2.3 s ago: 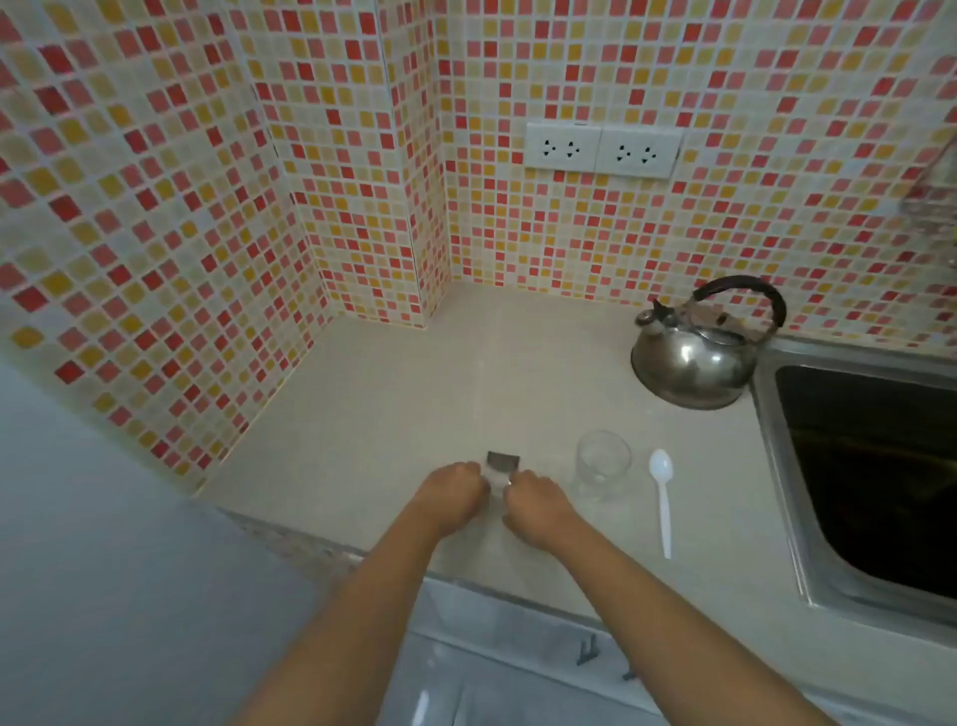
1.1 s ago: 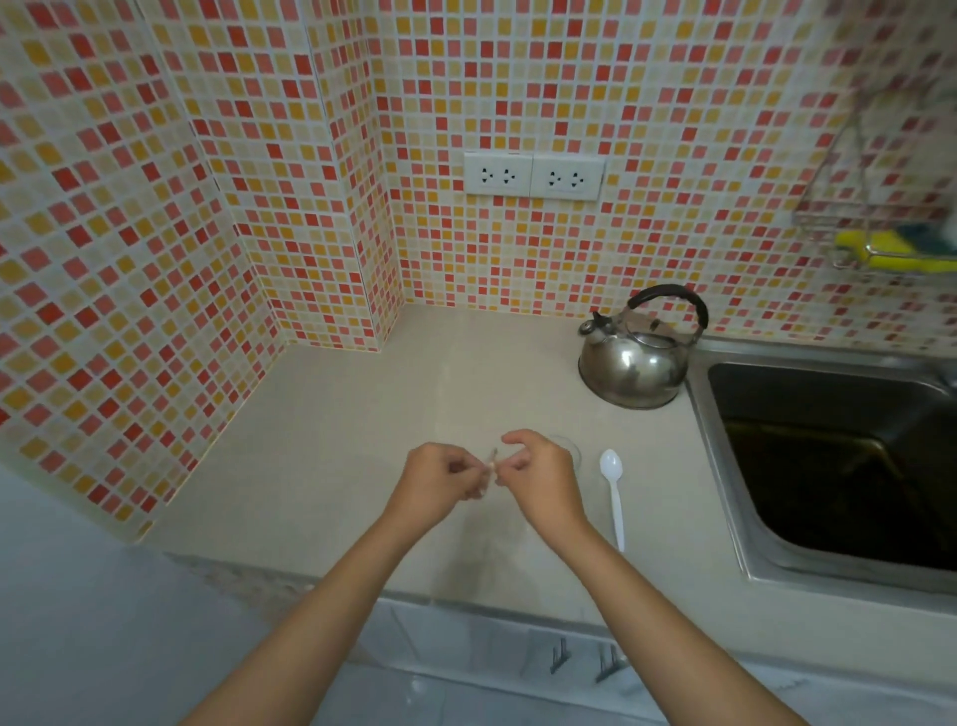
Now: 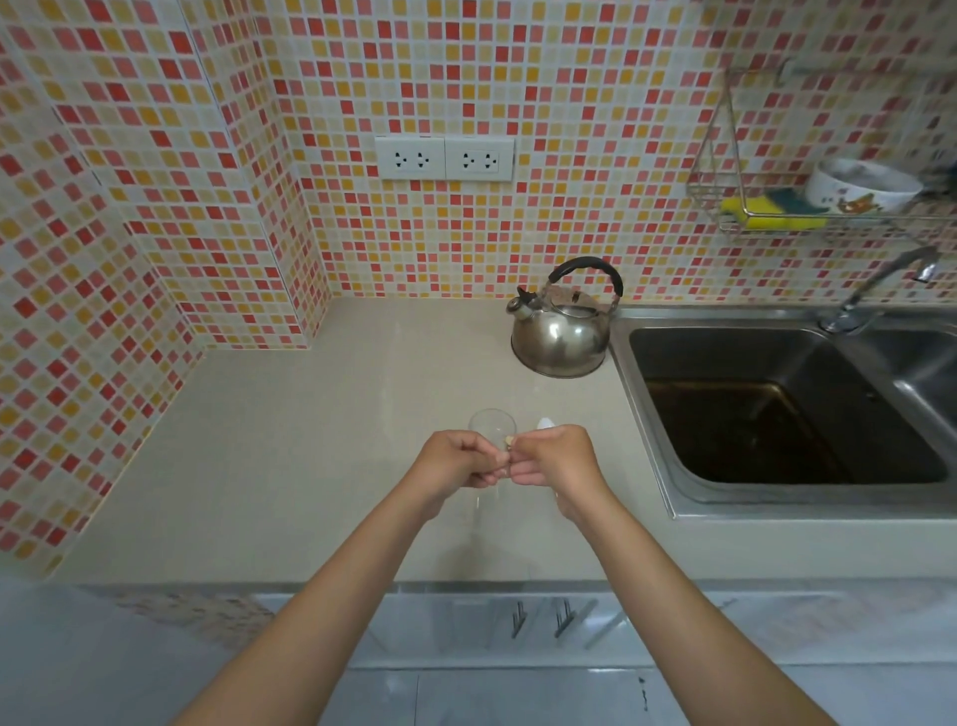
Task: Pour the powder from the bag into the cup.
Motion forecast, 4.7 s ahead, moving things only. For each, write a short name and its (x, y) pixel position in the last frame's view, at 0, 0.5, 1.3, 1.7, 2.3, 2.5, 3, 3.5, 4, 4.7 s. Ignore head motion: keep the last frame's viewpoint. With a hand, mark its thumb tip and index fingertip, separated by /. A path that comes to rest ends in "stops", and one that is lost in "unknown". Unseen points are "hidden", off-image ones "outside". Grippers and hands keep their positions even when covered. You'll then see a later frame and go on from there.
small clear plastic powder bag: (502, 463) (504, 461) (502, 469) (507, 442) (505, 436) (502, 431) (474, 416) (453, 417) (466, 407) (479, 413)
white plastic spoon: (546, 425) (546, 425) (546, 425) (546, 425) (546, 425) (546, 425) (546, 425) (553, 442) (545, 396) (539, 412)
left hand: (504, 462)/(502, 463) (509, 451)/(506, 458) (504, 459)/(505, 467) (492, 442)/(494, 438) (518, 452)/(513, 402) (508, 443)/(510, 408) (479, 421)/(476, 387) (467, 426)/(467, 393) (476, 417)/(478, 386) (471, 419)/(487, 397)
right hand: (514, 446)/(508, 450) (515, 442)/(509, 445) (520, 463)/(517, 464) (528, 440)/(527, 452) (531, 431)/(523, 442) (533, 424)/(526, 430) (566, 418)/(565, 428) (560, 468)/(562, 469) (563, 418)/(558, 414) (556, 427)/(549, 427)

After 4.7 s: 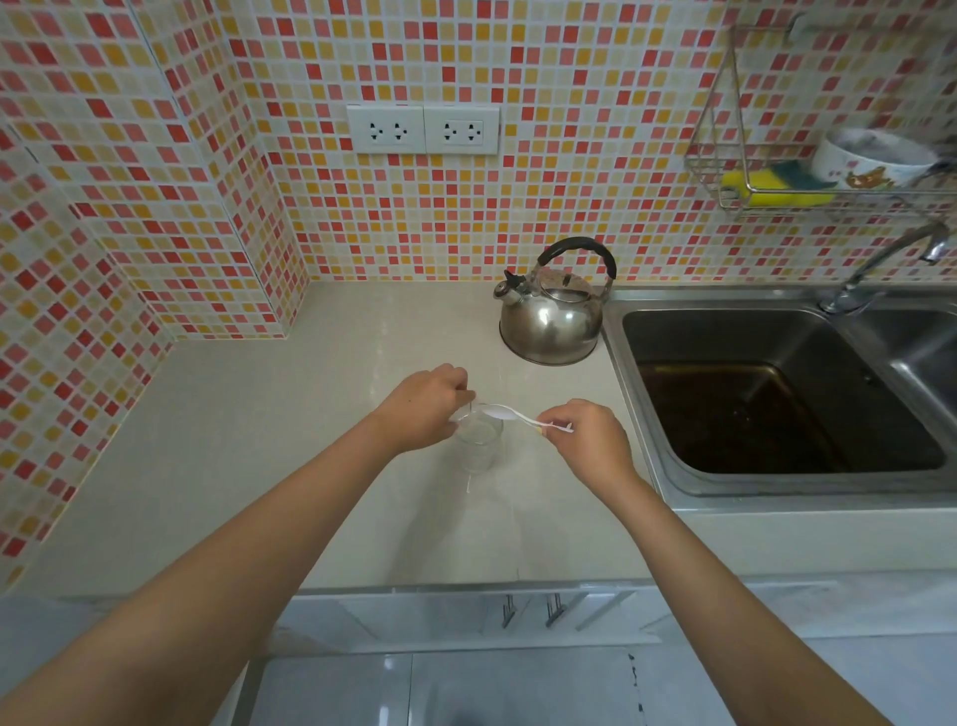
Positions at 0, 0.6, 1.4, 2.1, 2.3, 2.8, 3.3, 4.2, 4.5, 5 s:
small clear plastic powder bag: (464, 409) (482, 423) (487, 425) (486, 422) (484, 417) (474, 408) (443, 406) (444, 401) (450, 393) (473, 418)
white plastic spoon: (523, 418) (529, 424) (534, 428) (534, 427) (535, 428) (538, 430) (543, 454) (549, 455) (549, 464) (549, 464)
left hand: (455, 416)/(471, 392) (463, 394)/(465, 405) (465, 394)/(472, 401) (467, 393)/(473, 399) (468, 394)/(473, 397) (469, 420)/(484, 391) (464, 423)/(455, 395) (464, 421)/(447, 390) (476, 412)/(454, 379) (464, 398)/(463, 401)
right hand: (545, 424)/(537, 424) (555, 423)/(534, 414) (559, 428)/(537, 415) (559, 428)/(540, 416) (561, 430)/(542, 417) (569, 435)/(559, 443) (539, 471)/(548, 471) (544, 451)/(554, 455) (478, 385)/(475, 396) (484, 398)/(479, 402)

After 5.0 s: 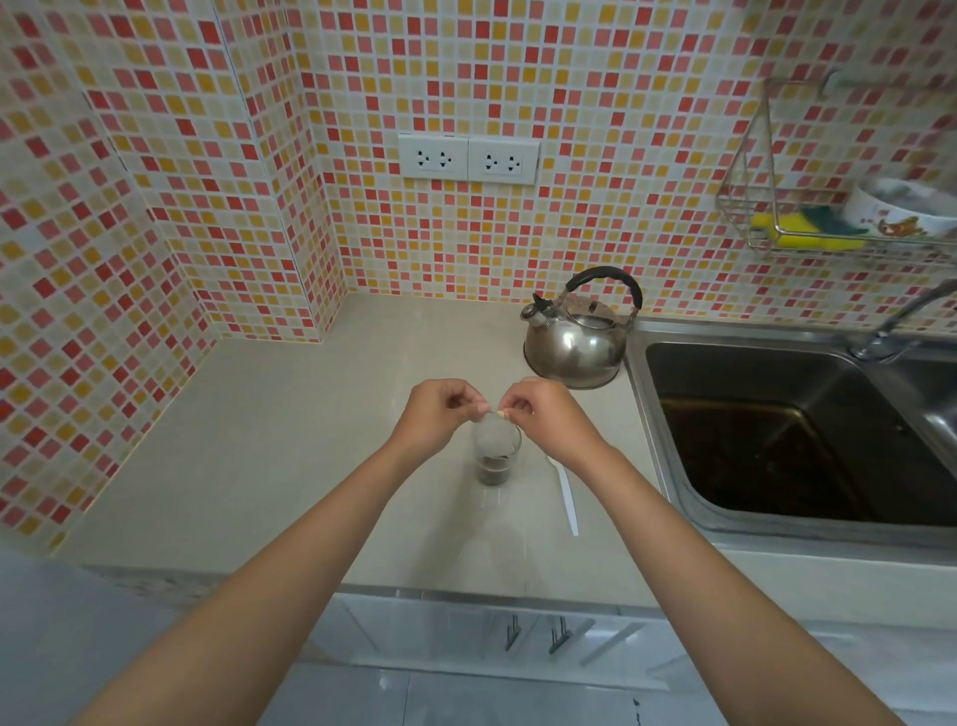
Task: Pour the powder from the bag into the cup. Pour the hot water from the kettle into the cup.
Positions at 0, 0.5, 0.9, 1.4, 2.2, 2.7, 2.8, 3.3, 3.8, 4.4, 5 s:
small clear plastic powder bag: (493, 430) (498, 430) (495, 429) (413, 425) (413, 470) stops
steel kettle with black handle: (576, 343) (576, 343) (576, 343) (576, 343) (576, 343) (576, 343) (576, 343) (576, 343) (576, 343) (579, 339) (599, 333)
left hand: (487, 409)/(486, 412) (485, 399)/(488, 409) (492, 398)/(492, 400) (403, 427)/(380, 417) (398, 470)/(403, 465) (396, 489)/(400, 466) (402, 479)/(407, 455) (500, 370)/(496, 339) (535, 318)/(528, 300) (533, 305)/(536, 307) (528, 297)/(528, 288)
right hand: (506, 411)/(501, 415) (517, 404)/(510, 414) (509, 401)/(506, 408) (441, 438)/(439, 421) (439, 474)/(432, 467) (431, 513)/(439, 505) (454, 490)/(461, 484) (570, 393)/(606, 352) (592, 328)/(613, 295) (592, 286)/(587, 277) (584, 263)/(577, 246)

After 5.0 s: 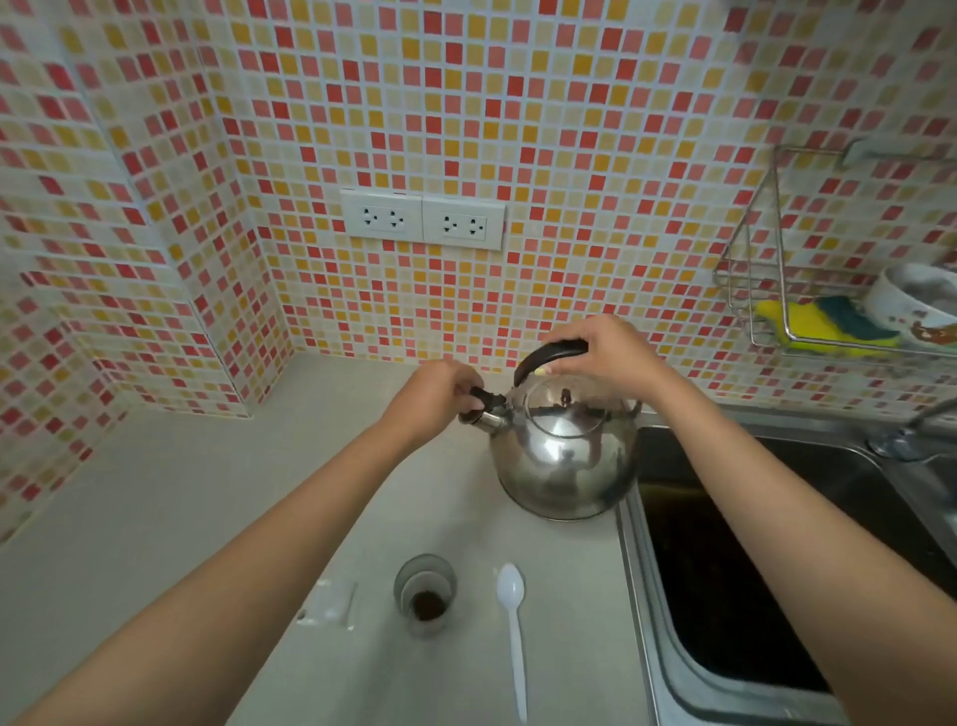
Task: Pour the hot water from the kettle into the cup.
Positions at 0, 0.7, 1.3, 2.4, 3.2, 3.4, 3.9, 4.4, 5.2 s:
steel kettle with black handle: (564, 446) (560, 584) (552, 594) (564, 594) (579, 590) (582, 589) (581, 585) (580, 582) (567, 584)
left hand: (476, 402)/(479, 387) (425, 544)/(430, 514) (411, 565)/(415, 536) (420, 569)/(425, 538) (430, 565)/(434, 538) stops
right hand: (543, 368)/(537, 342) (454, 498)/(459, 483) (417, 516)/(443, 502) (420, 517)/(444, 507) (429, 516)/(456, 497) (429, 516)/(459, 494) (424, 515)/(451, 491) (424, 511)/(447, 485) (461, 511)/(472, 498)

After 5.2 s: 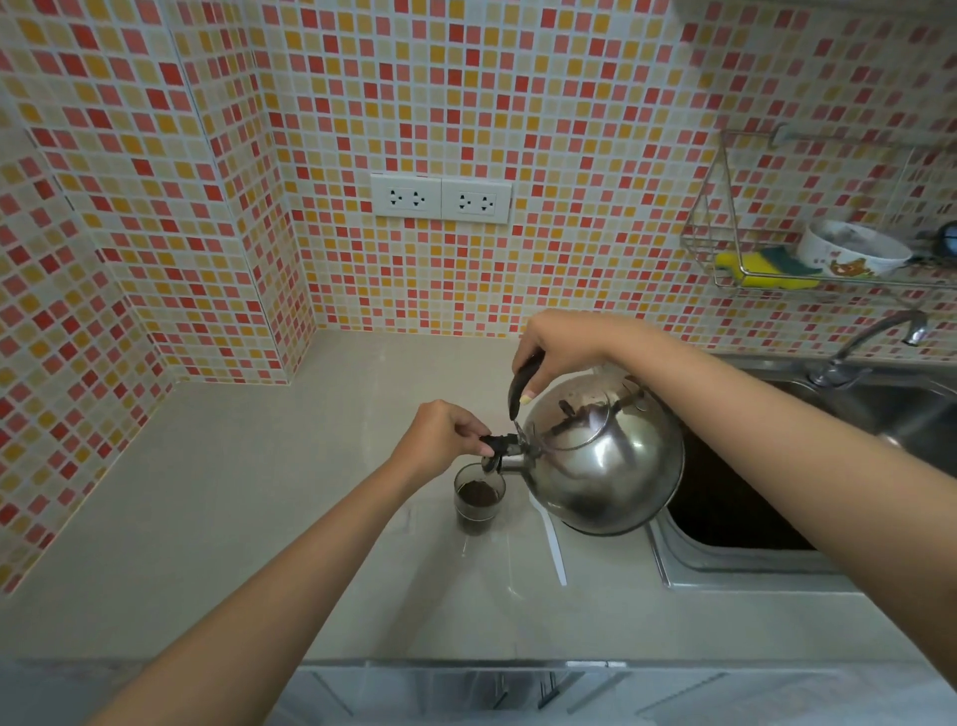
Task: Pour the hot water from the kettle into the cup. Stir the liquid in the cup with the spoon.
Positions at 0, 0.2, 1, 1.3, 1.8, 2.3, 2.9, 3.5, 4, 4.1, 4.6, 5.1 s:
white plastic spoon: (549, 531) (549, 531) (549, 531) (549, 531) (549, 531) (549, 531) (549, 526) (565, 494) (511, 467) (504, 469) (501, 478) (492, 487)
steel kettle with black handle: (600, 451) (593, 445) (559, 378) (556, 372) (558, 371) (559, 371) (548, 378) stops
left hand: (490, 452)/(487, 435) (493, 434)/(490, 417) (503, 350)/(499, 339) (506, 343)/(500, 334) (508, 336)/(503, 327) (504, 352)/(493, 341) (484, 530)/(471, 461) (485, 524)/(471, 473) stops
right hand: (521, 396)/(527, 390) (549, 381)/(539, 373) (564, 329)/(555, 318) (567, 327)/(559, 319) (571, 324)/(561, 313) (581, 319)/(569, 304) (540, 500)/(552, 493) (583, 502)/(575, 500) (526, 462)/(522, 460) (518, 462)/(513, 458) (503, 474)/(493, 476) (496, 479)/(488, 482)

